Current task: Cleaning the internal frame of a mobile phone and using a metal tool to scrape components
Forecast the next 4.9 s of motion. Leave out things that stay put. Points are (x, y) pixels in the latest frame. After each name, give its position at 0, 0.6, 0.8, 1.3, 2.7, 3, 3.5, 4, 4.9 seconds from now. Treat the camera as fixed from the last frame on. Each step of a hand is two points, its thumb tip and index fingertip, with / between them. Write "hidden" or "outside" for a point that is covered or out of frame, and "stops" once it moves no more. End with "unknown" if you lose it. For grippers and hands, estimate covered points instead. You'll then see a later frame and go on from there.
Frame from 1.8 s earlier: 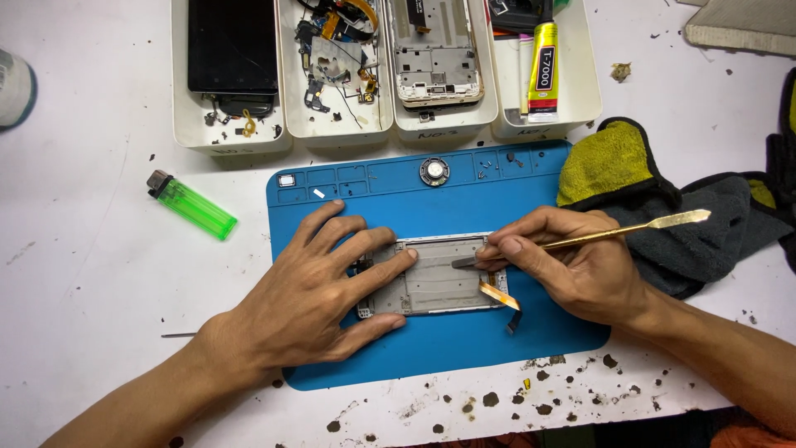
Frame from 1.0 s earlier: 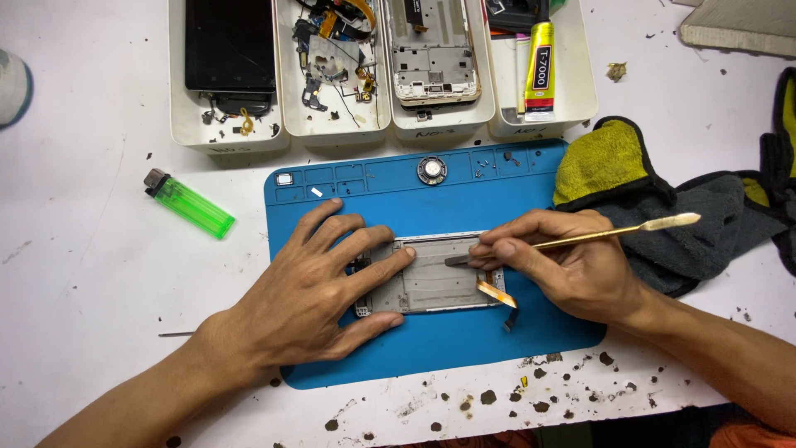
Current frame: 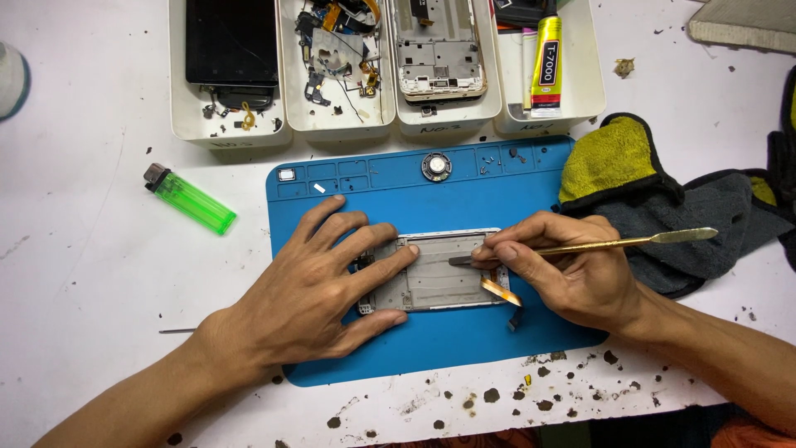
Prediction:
gold metal spudger tool: (583, 248) (585, 248) (586, 249) (581, 250) (579, 235) (577, 244) (571, 251) (581, 215) (570, 214)
left hand: (406, 319)/(417, 253) (406, 319)/(417, 253) (406, 319)/(417, 253) (406, 319)/(417, 253) (406, 318)/(417, 252) (406, 318)/(417, 252) (406, 320)/(417, 252) (406, 320)/(417, 252) (390, 274)/(376, 268)
right hand: (499, 250)/(489, 243) (501, 250)/(491, 243) (500, 251)/(490, 242) (495, 252)/(485, 243) (502, 241)/(488, 237) (495, 250)/(483, 243) (490, 258)/(476, 242) (526, 218)/(505, 212) (504, 229)/(487, 210)

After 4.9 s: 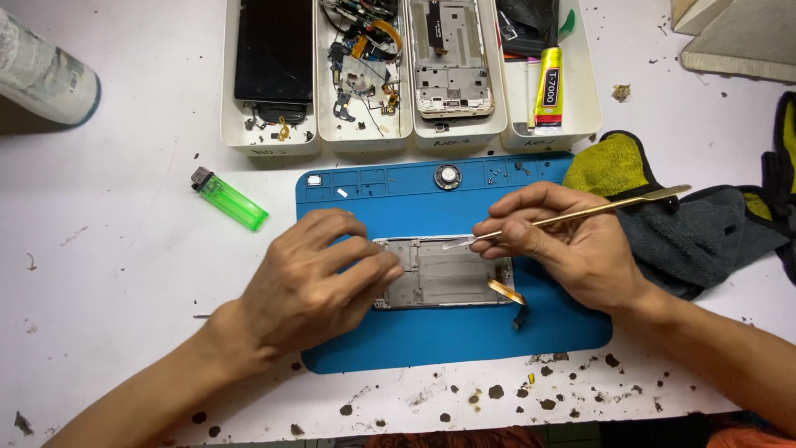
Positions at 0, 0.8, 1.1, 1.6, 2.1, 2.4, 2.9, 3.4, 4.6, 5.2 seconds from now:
gold metal spudger tool: (566, 218) (565, 247) (563, 248) (563, 248) (561, 249) (559, 250) (557, 250) (555, 251) (563, 249) (593, 224)
left hand: (402, 265)/(390, 260) (395, 321)/(393, 229) (394, 313)/(394, 235) (394, 313)/(394, 235) (394, 313)/(394, 237) (395, 313)/(393, 237) (394, 312)/(394, 238) (394, 313)/(394, 237) (462, 285)/(447, 268) (376, 257)/(366, 256)
right hand: (507, 230)/(491, 214) (482, 257)/(481, 242) (480, 257)/(481, 244) (483, 257)/(477, 249) (480, 258)/(475, 248) (480, 258)/(472, 248) (476, 259)/(471, 249) (474, 263)/(468, 247) (501, 269)/(491, 252) (519, 238)/(508, 219)

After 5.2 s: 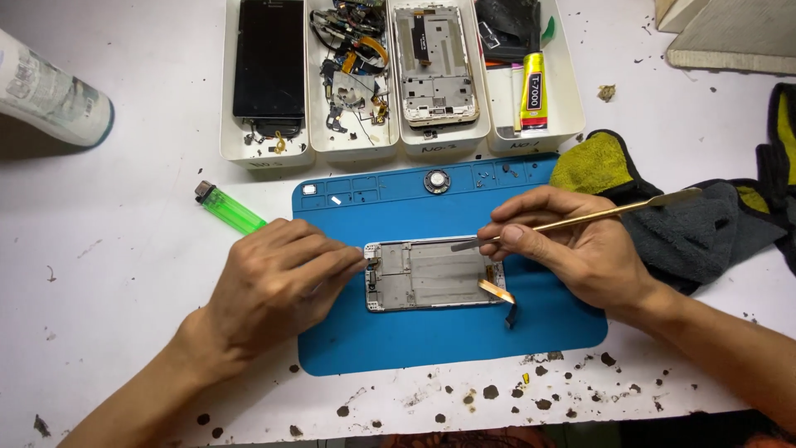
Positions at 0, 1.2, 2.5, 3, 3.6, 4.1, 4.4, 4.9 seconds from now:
gold metal spudger tool: (576, 220) (522, 236) (598, 233) (599, 238) (595, 242) stops
left hand: (365, 259)/(356, 259) (385, 314)/(380, 245) (395, 313)/(387, 238) stops
right hand: (505, 237)/(494, 220) (451, 270)/(442, 263) (518, 252)/(518, 239) (513, 253)/(513, 242) (511, 258)/(512, 248) (516, 260)/(516, 249) (517, 259)/(519, 247) (511, 261)/(512, 247)

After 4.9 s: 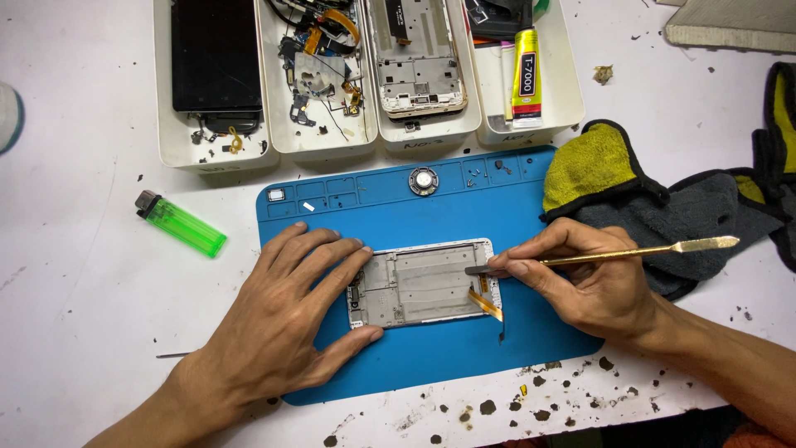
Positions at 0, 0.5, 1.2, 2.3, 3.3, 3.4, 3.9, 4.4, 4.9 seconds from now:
gold metal spudger tool: (602, 256) (599, 259) (594, 261) (585, 265) (611, 298) (607, 306) (605, 254) (579, 251) (574, 258)
left hand: (383, 334)/(372, 252) (382, 334)/(371, 252) (381, 333)/(371, 254) (383, 334)/(370, 254) (421, 336)/(417, 266) (445, 332)/(451, 303) (383, 298)/(393, 284) (378, 335)/(372, 256) (379, 334)/(370, 254)
right hand: (508, 272)/(508, 256) (506, 271)/(502, 255) (503, 274)/(498, 258) (497, 278)/(490, 260) (513, 312)/(493, 298) (499, 325)/(485, 308) (514, 270)/(493, 251) (509, 256)/(491, 265) (501, 266)/(490, 273)

